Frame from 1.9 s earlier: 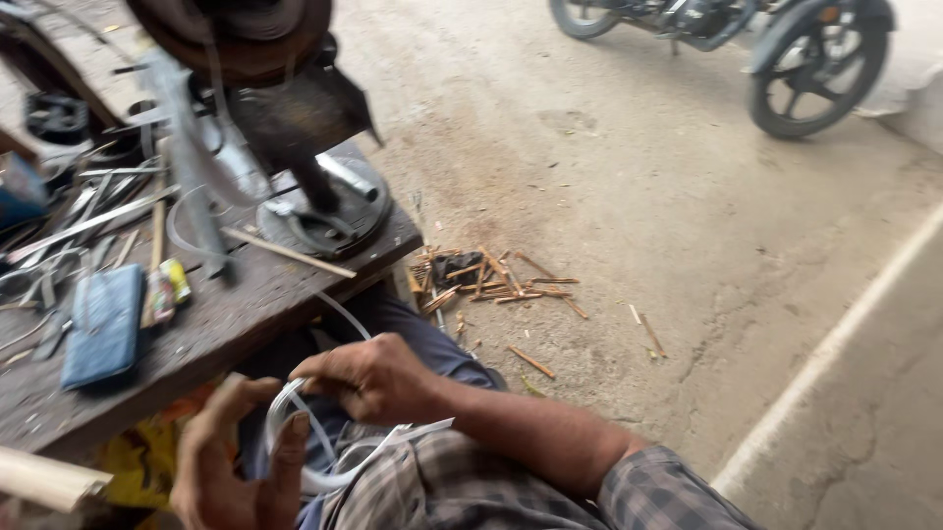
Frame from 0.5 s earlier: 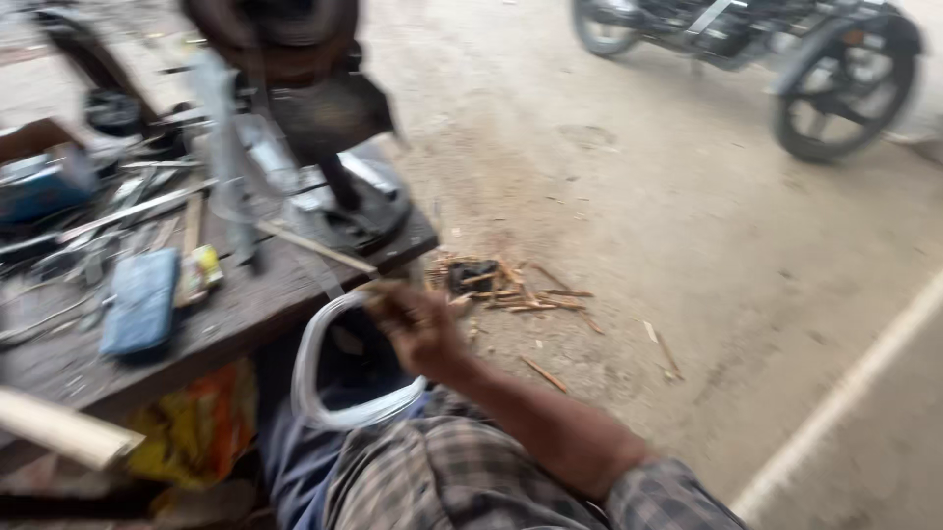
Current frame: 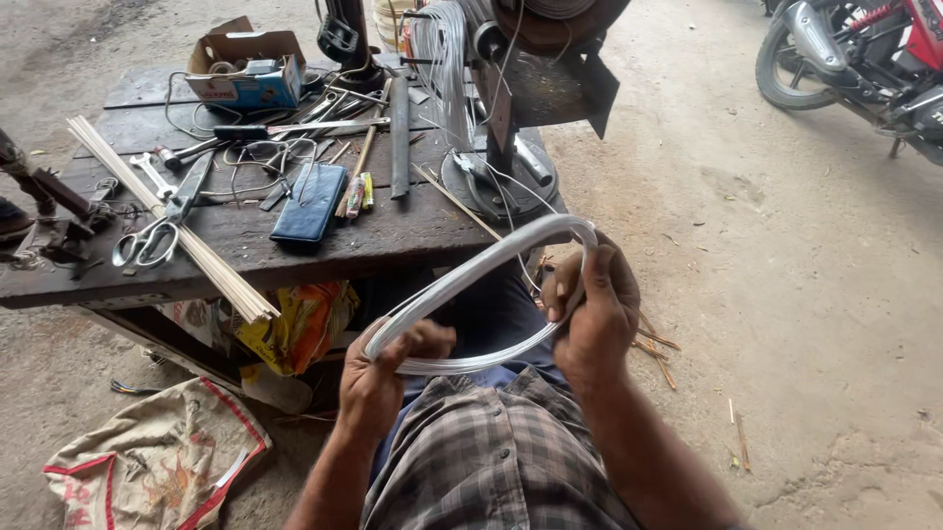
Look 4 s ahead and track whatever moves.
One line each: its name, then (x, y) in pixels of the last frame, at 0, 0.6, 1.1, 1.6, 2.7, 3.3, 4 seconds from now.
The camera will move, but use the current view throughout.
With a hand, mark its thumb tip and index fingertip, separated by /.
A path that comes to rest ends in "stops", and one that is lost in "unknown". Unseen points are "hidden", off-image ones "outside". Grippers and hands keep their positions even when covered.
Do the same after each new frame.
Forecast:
coil of white wire: (479, 294) (370, 380) (355, 365) (403, 337) (393, 339) (417, 330) (374, 329)
left hand: (402, 342)/(419, 340) (237, 385)/(250, 367) (216, 364)/(207, 322) (314, 344)/(317, 255) (399, 355)/(274, 258) (407, 355)/(335, 267) (354, 342)/(277, 278)
right hand: (607, 254)/(576, 248) (526, 375)/(514, 282) (504, 404)/(497, 268) (464, 418)/(495, 258) (457, 438)/(475, 280) (471, 399)/(481, 285) (466, 401)/(488, 263)

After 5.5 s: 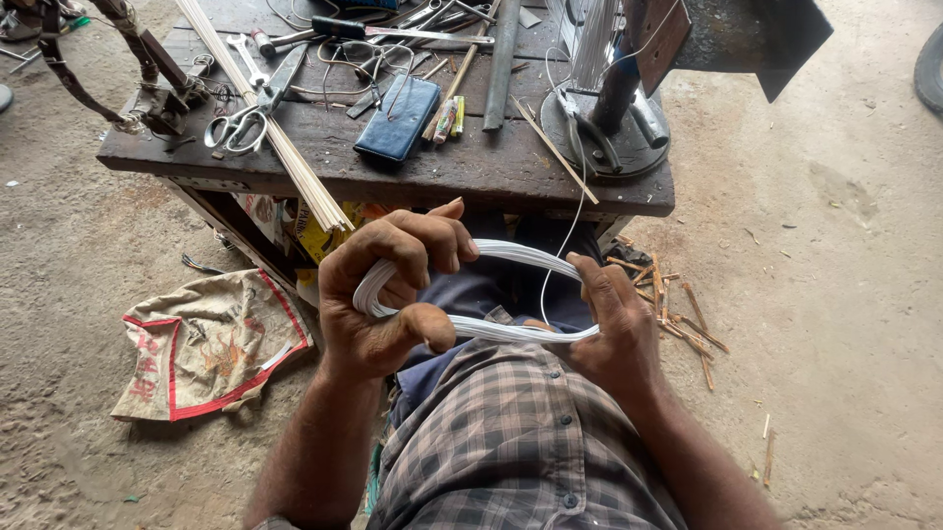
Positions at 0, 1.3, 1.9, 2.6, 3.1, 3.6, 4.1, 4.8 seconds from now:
coil of white wire: (479, 291) (520, 235) (490, 275) (495, 286) (511, 274) (513, 268) (523, 273) (519, 276)
left hand: (427, 355)/(423, 292) (509, 271)/(502, 239) (381, 204)/(427, 241) (389, 229)/(437, 271) (413, 226)/(459, 209) (408, 227)/(419, 167) (429, 240)/(458, 214) (431, 242)/(459, 223)
right hand: (525, 332)/(573, 254) (539, 317)/(614, 247) (532, 327)/(585, 258) (524, 334)/(577, 250) (535, 320)/(596, 249) (534, 319)/(595, 245) (533, 326)/(601, 235) (527, 329)/(591, 242)

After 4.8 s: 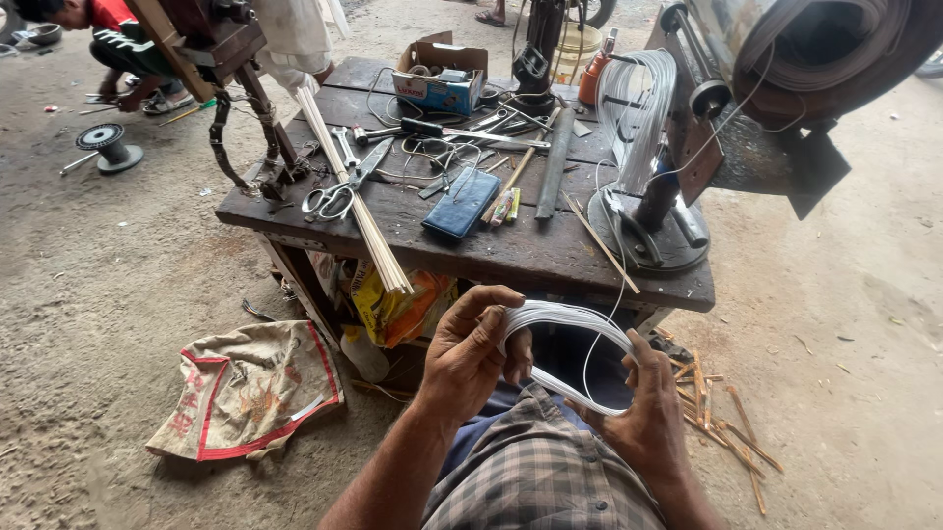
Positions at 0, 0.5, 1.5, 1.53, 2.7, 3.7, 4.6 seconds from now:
coil of white wire: (566, 355) (563, 352) (566, 347) (567, 347) (555, 352) (547, 369) (551, 372)
left hand: (492, 314)/(518, 300) (488, 312)/(516, 299) (485, 308)/(517, 287) (487, 310)/(517, 287) (519, 332)/(506, 269) (491, 325)/(505, 352) (490, 348)/(501, 367)
right hand: (567, 410)/(635, 330) (563, 409)/(626, 332) (566, 404)/(635, 331) (566, 404)/(635, 331) (558, 406)/(621, 331) (559, 416)/(612, 341) (568, 412)/(611, 345)

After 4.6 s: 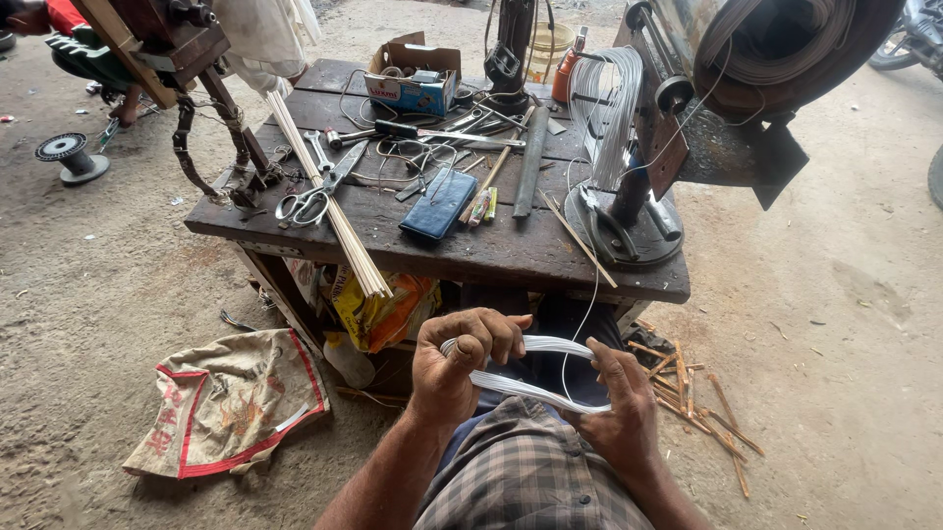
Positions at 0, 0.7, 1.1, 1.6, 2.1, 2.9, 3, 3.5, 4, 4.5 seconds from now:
coil of white wire: (530, 371) (530, 370) (534, 370) (536, 370) (525, 370) (556, 345) (600, 331) (573, 342) (554, 341) (554, 348)
left hand: (466, 350)/(480, 368) (467, 336)/(491, 358) (463, 328)/(494, 341) (462, 327)/(493, 340) (448, 337)/(483, 346) (532, 384)/(531, 309) (550, 397)/(551, 325) (568, 398)/(574, 381) (495, 322)/(503, 305) (493, 329)/(519, 336)
right hand: (550, 410)/(589, 341) (547, 413)/(596, 338) (546, 413)/(598, 340) (545, 412)/(595, 340) (545, 415)/(596, 345) (553, 412)/(599, 352) (562, 403)/(605, 357) (553, 406)/(602, 348) (555, 403)/(622, 341) (551, 407)/(618, 342)

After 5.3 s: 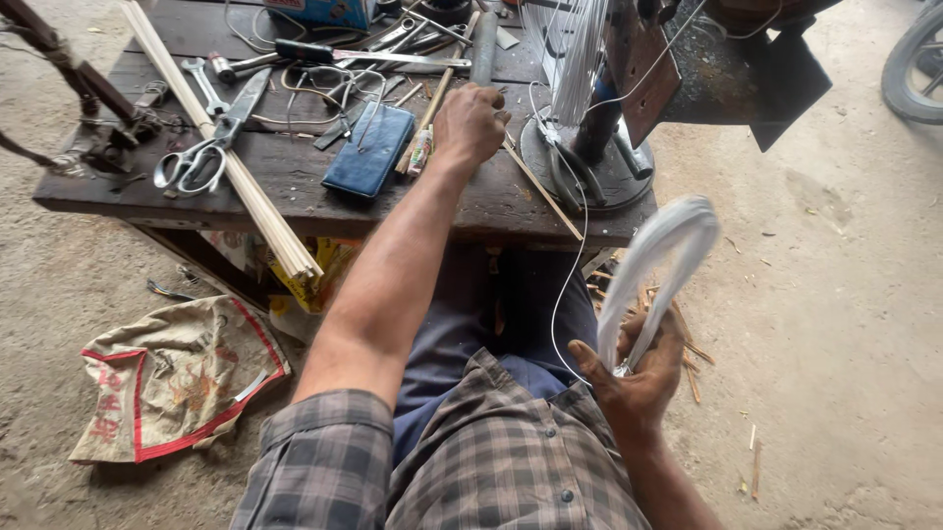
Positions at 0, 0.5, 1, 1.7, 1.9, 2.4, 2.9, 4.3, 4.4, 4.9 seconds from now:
coil of white wire: (654, 287) (650, 295) (630, 293) (624, 290) (614, 288) (610, 282) (561, 293) (543, 355) (550, 363) (540, 371)
thin wooden stick: (541, 187) (512, 212) (504, 207) (486, 138) stops
short piece of tie wire: hidden hidden hidden hidden (553, 308) (502, 212) (481, 243) (499, 284) (516, 300) (542, 311)
left hand: (500, 116)/(499, 108) (487, 129)/(481, 119) (491, 130)/(499, 123) (500, 170)/(503, 182) (534, 293)/(535, 301) (484, 220)/(494, 229) (467, 248)/(472, 243) (480, 271)/(502, 279) (496, 282)/(515, 289) (526, 298)/(541, 302)
right hand: (576, 348)/(651, 301) (573, 355)/(649, 305) (567, 358)/(641, 303) (562, 356)/(632, 301) (557, 356)/(626, 301) (555, 352)/(611, 303) (534, 354)/(594, 302) (548, 366)/(594, 276) (559, 355)/(598, 279) (557, 344)/(574, 318)

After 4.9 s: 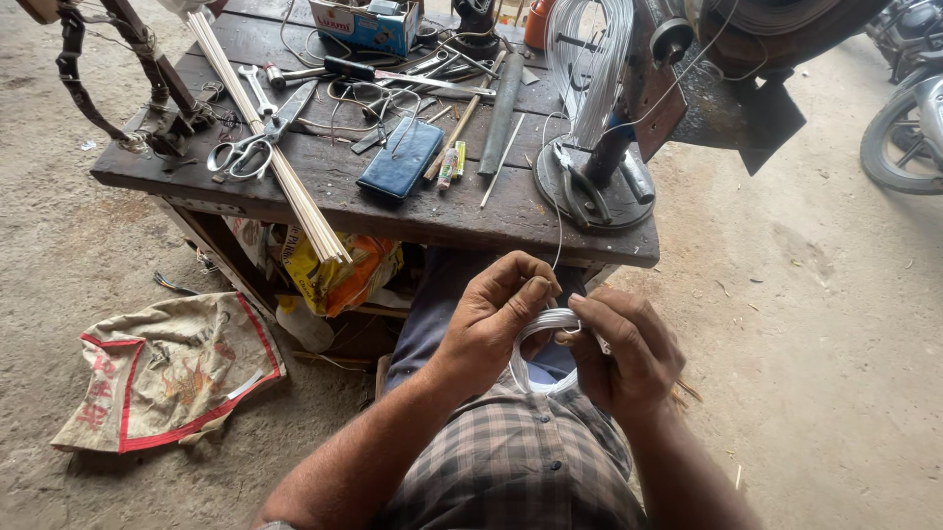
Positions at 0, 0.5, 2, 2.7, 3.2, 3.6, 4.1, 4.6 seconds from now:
coil of white wire: (547, 350) (579, 350) (571, 366) (573, 369) (573, 359) (572, 355) (576, 356) (556, 331)
short piece of tie wire: (551, 299) hidden (581, 340) (589, 335) (594, 332) (582, 330) hidden hidden
left hand: (538, 285)/(550, 292) (574, 329)/(581, 305) (565, 340)/(572, 332) (578, 362)/(585, 340) (572, 353)/(577, 303) (567, 364)/(583, 311) (556, 326)/(565, 301) (530, 295)/(525, 253)
right hand: (563, 326)/(579, 303) (593, 333)/(611, 321) (598, 345)/(600, 327) (600, 346)/(598, 330) (601, 344)/(608, 310) (585, 344)/(589, 323) (572, 343)/(583, 322) (590, 328)/(608, 310)

